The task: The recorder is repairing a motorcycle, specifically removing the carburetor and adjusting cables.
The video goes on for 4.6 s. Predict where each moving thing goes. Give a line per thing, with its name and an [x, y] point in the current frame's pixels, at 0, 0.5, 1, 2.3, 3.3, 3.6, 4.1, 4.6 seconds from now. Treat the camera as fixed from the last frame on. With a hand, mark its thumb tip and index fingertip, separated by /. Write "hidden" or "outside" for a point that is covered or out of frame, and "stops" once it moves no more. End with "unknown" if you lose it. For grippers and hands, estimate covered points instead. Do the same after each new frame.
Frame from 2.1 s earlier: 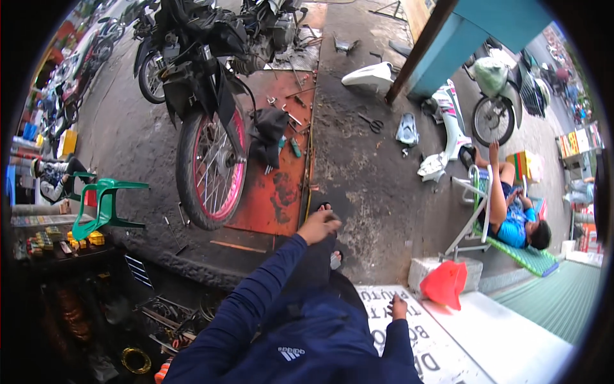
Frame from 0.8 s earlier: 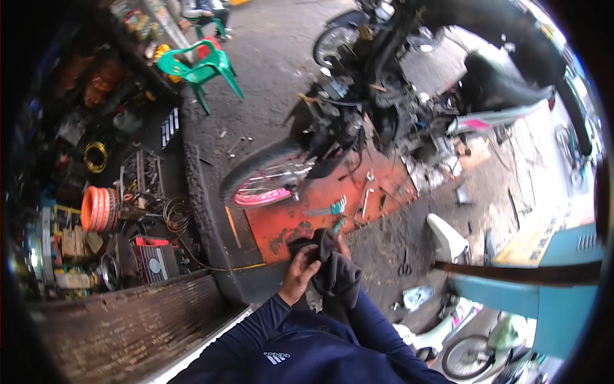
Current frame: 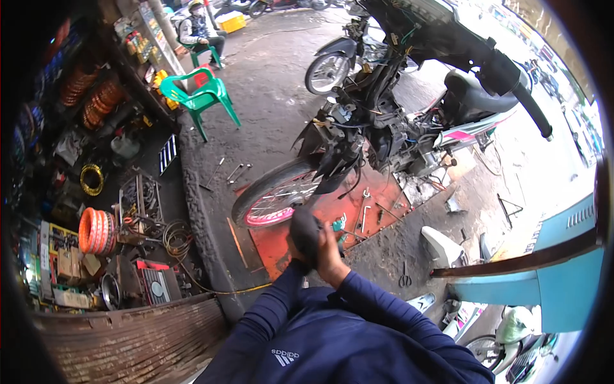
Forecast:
dark grey cloth rag: [305, 235] [298, 251] [265, 250] stops
black motorcycle cable: [358, 175] [358, 175] [352, 175] [353, 206] [360, 198] [360, 195] [356, 192] [355, 193]
left hand: [319, 230]/[310, 223] [309, 258]/[304, 249] [288, 251]/[275, 241] [287, 224]/[284, 225] [318, 203]/[318, 201] [315, 200]/[318, 197] [303, 201]/[307, 199] [301, 201]/[305, 200]
right hand: [328, 221]/[304, 223] [310, 240]/[303, 244] [351, 184]/[361, 180] [345, 210]/[338, 223] [334, 205]/[335, 204] [336, 201]/[334, 200] [324, 199]/[322, 198] [315, 198]/[316, 197]

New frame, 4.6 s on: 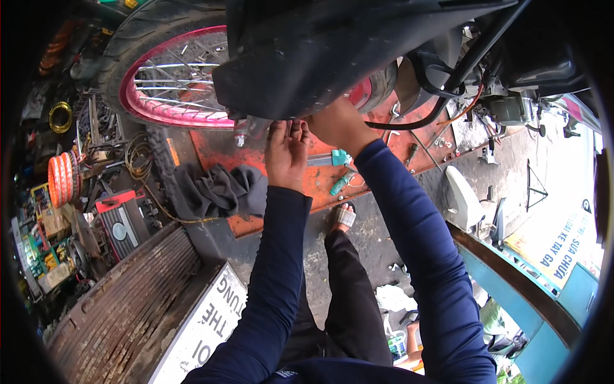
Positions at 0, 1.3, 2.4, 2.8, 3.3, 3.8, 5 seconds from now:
black motorcycle cable: [393, 127] [427, 142] [369, 165] [393, 165] [418, 141] [399, 132] [391, 122]
left hand: [276, 119]/[283, 116] [312, 130]/[311, 127] [280, 217]/[276, 209] [291, 188]/[292, 179] [316, 121]/[320, 118] [282, 113]/[289, 109] [276, 113]/[286, 104]
right hand: [303, 116]/[308, 114] [365, 143]/[369, 136] [313, 210]/[296, 200] [320, 189]/[322, 182] [354, 129]/[362, 129] [329, 118]/[329, 113] [301, 114]/[299, 109]

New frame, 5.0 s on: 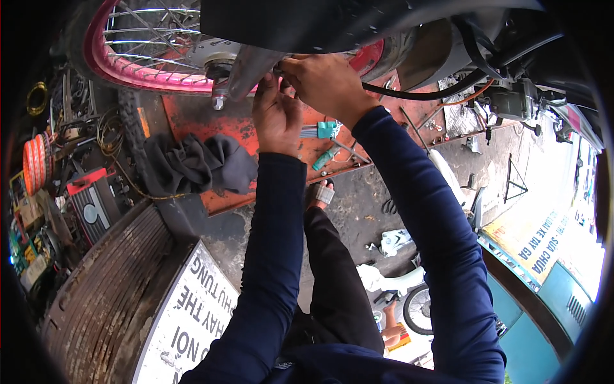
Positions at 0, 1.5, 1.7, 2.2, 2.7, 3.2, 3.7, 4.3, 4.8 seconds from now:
black motorcycle cable: [398, 94] [371, 91] [373, 92] [391, 91] stops
left hand: [264, 74]/[276, 65] [307, 76]/[304, 74] [289, 76]/[291, 76] [199, 293]/[199, 292] [104, 259]/[101, 258] [49, 181]/[49, 182] unknown
right hand: [292, 77]/[290, 71] [322, 91]/[319, 82] [314, 100]/[309, 98] [299, 68]/[296, 67] [318, 80]/[317, 83] [282, 108]/[282, 104] [187, 63]/[191, 70] unknown

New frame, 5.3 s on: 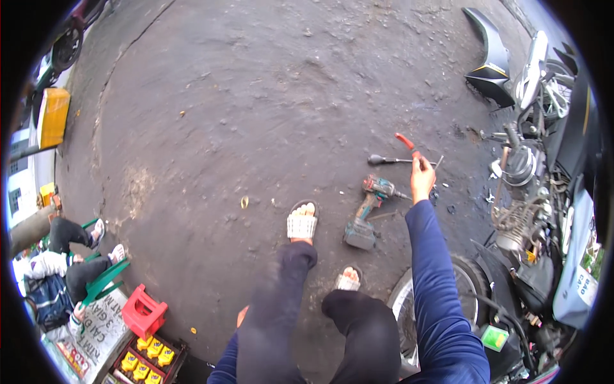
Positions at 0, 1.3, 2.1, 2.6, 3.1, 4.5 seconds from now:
red-handled pliers: [412, 149] outside outside outside outside outside
left hand: [257, 296]/[254, 289] outside outside outside outside outside
right hand: [417, 157]/[417, 161] outside outside outside outside outside

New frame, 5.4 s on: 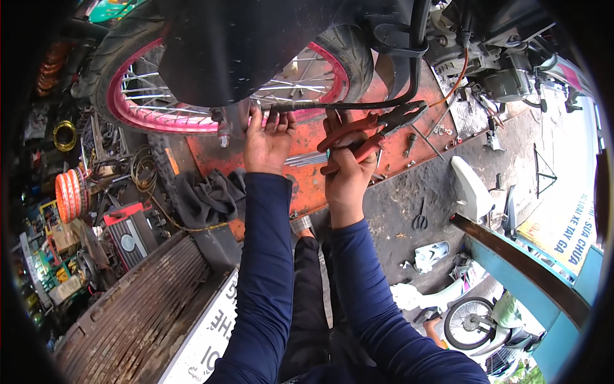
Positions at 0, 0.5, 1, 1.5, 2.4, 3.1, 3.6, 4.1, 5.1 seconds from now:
black motorcycle cable: [360, 106] [353, 103] [351, 103] [340, 105] [340, 105] [340, 105] [340, 105] [347, 108] [366, 127]
red-handled pliers: [372, 132] [368, 120] [368, 121] [313, 174] [263, 135] [259, 132] [257, 140] [274, 230] [274, 230]
left hand: [253, 109]/[263, 110] [250, 107]/[256, 104] [251, 103]/[258, 105] [255, 110]/[262, 110] [213, 108]/[251, 109] [214, 109]/[243, 98] [216, 109]/[245, 99] [222, 111]/[253, 101] [219, 112]/[220, 88]
right hand: [341, 149]/[342, 145] [339, 139]/[340, 131] [340, 141]/[339, 130] [309, 198]/[306, 179] [259, 164]/[268, 144] [257, 155]/[266, 146] [244, 168]/[260, 147] [320, 105]/[313, 111] [295, 76]/[287, 93]

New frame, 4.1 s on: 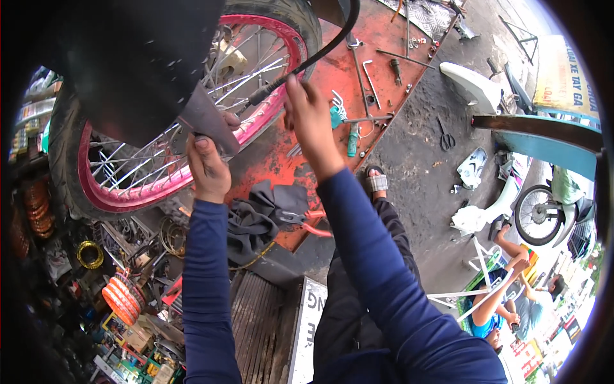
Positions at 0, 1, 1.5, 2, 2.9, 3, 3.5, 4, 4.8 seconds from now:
black motorcycle cable: [309, 63] [338, 66] [348, 61] [362, 78] stops
left hand: [194, 143]/[222, 118] [194, 147]/[185, 126] [209, 145]/[195, 120] [119, 184]/[83, 175] [151, 205]/[126, 189] [154, 213]/[128, 204] [274, 370]/[276, 365] unknown
right hand: [286, 83]/[284, 93] [245, 72]/[249, 91] [248, 117]/[249, 103] [447, 324]/[447, 326] [424, 330]/[425, 326] [416, 342]/[416, 338] outside outside outside

